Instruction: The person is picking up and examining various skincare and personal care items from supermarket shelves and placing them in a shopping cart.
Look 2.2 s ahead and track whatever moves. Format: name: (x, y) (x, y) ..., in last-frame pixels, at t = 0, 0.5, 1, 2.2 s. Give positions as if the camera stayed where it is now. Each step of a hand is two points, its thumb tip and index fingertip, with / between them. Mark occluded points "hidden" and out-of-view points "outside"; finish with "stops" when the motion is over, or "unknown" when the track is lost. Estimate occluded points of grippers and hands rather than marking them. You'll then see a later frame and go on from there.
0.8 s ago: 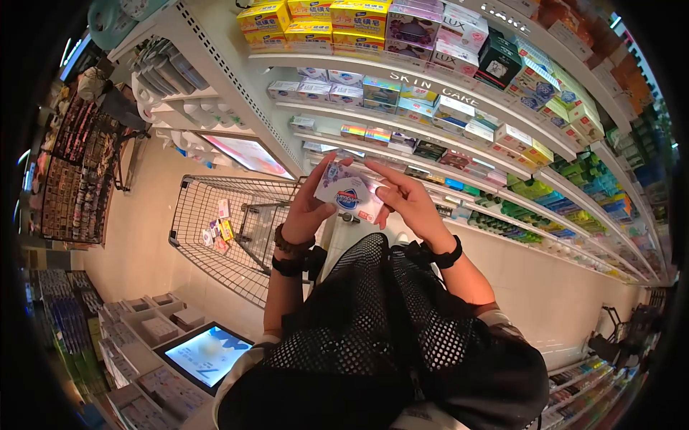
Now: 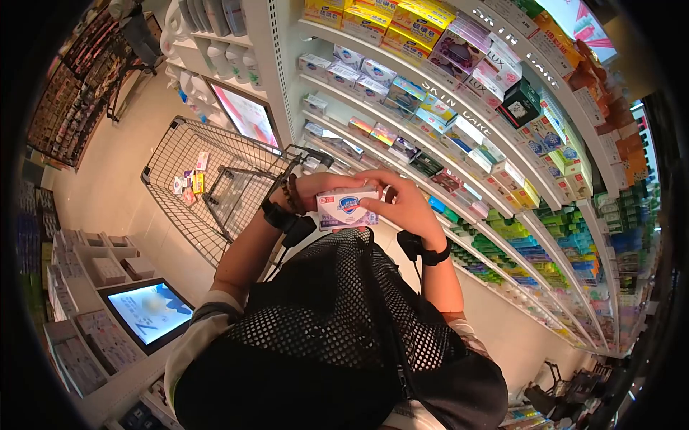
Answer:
white and lavender Safeguard soap box: (347, 207) (357, 95) (373, 79) (371, 74)
left hand: (358, 183)/(371, 195) (273, 197)/(277, 195) (283, 222)/(286, 223) (217, 183)/(205, 179)
right hand: (362, 206)/(357, 179) (358, 101)/(362, 84) (372, 86)/(369, 72) (290, 201)/(298, 200)

